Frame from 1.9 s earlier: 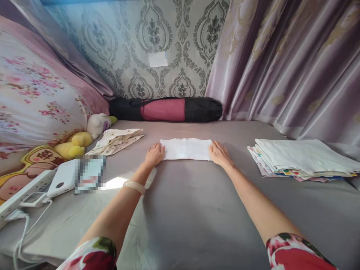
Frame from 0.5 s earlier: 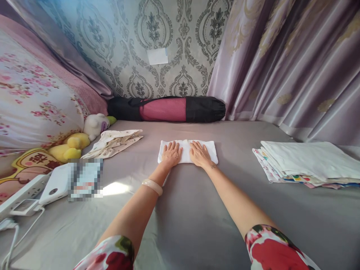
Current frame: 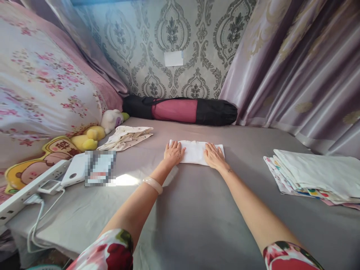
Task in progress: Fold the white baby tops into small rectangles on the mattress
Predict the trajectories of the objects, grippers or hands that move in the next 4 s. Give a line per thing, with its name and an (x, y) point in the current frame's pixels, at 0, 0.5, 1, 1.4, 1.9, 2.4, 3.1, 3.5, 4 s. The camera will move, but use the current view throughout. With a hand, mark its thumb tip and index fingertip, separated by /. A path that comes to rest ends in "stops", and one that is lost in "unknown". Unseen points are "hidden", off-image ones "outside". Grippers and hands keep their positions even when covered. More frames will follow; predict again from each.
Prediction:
left hand: (185, 149)/(182, 145) (180, 151)/(178, 146) (169, 150)/(167, 153) (166, 154)/(169, 155) (169, 161)/(170, 156) (169, 158)/(171, 155) (163, 156)/(166, 154) (170, 157)/(169, 158) (160, 153)/(164, 149)
right hand: (205, 151)/(205, 145) (206, 152)/(207, 146) (212, 152)/(215, 147) (202, 149)/(203, 144) (200, 150)/(202, 145) (189, 150)/(190, 145) (182, 149)/(185, 143) (178, 150)/(182, 144) (166, 149)/(169, 143)

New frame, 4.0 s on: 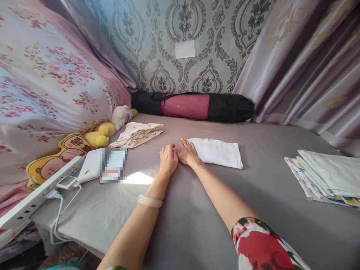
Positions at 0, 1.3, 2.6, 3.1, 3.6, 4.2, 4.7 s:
white baby top: (213, 152) (213, 152) (210, 152) (209, 152) (210, 152) (210, 150) (213, 140)
left hand: (173, 151)/(176, 147) (188, 160)/(192, 153) (191, 143)/(191, 140) (190, 144)/(190, 141) (190, 144)/(192, 141) (190, 138)/(191, 137) (190, 133)/(193, 131)
right hand: (177, 148)/(180, 141) (212, 149)/(213, 143) (227, 147)/(225, 147) (228, 149)/(223, 146) (230, 150)/(223, 145) (234, 142)/(229, 140) (244, 140)/(235, 138)

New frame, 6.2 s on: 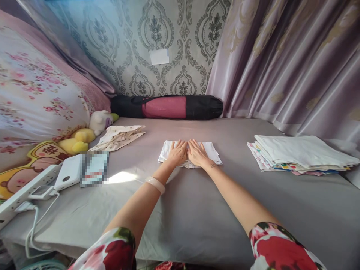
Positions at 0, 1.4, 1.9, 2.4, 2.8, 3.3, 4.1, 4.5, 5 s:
left hand: (186, 149)/(187, 143) (185, 148)/(182, 142) (184, 150)/(181, 144) (178, 148)/(174, 143) (177, 149)/(173, 145) (173, 149)/(170, 144) (177, 150)/(175, 145) (177, 149)/(175, 144) (188, 155)/(186, 147)
right hand: (189, 150)/(188, 142) (193, 149)/(193, 142) (194, 151)/(195, 144) (198, 149)/(199, 143) (198, 150)/(199, 144) (206, 149)/(208, 143) (201, 149)/(204, 144) (201, 149)/(204, 143) (194, 151)/(195, 144)

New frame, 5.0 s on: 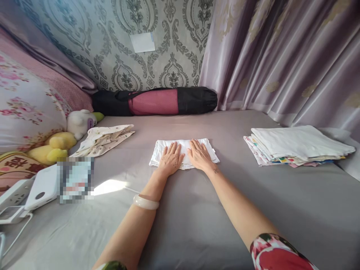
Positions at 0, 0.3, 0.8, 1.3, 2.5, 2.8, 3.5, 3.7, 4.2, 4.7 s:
left hand: (183, 155)/(180, 146) (181, 152)/(180, 145) (144, 140)/(152, 143) (140, 141)/(148, 144) (138, 142)/(146, 144) (138, 143)/(145, 144) (148, 141)/(150, 139) (162, 145)/(161, 138) (168, 149)/(168, 140) (174, 151)/(173, 144)
right hand: (189, 149)/(190, 141) (189, 149)/(190, 142) (178, 146)/(179, 140) (176, 146)/(178, 140) (159, 149)/(162, 142) (157, 148)/(161, 140) (161, 146)/(163, 139) (170, 146)/(170, 140) (176, 144)/(176, 137) (180, 146)/(181, 140)

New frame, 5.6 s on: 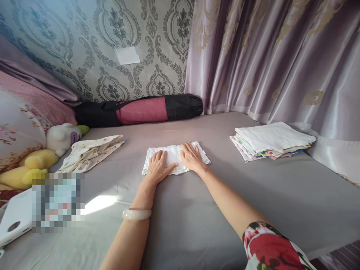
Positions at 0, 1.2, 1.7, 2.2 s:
left hand: (176, 164)/(167, 152) (146, 156)/(143, 157) (149, 156)/(147, 159) (151, 157)/(149, 159)
right hand: (182, 151)/(182, 144) (205, 145)/(202, 147) (200, 146)/(201, 152) (197, 151)/(200, 153)

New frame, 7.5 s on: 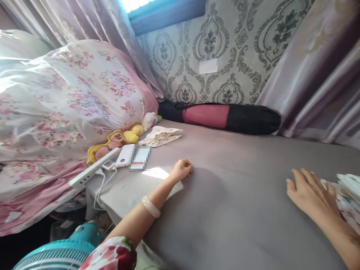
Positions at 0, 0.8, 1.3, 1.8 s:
left hand: (193, 167)/(193, 169) (165, 145)/(166, 146) (153, 140)/(149, 136) unknown
right hand: (278, 176)/(274, 165) (219, 171)/(221, 166) stops

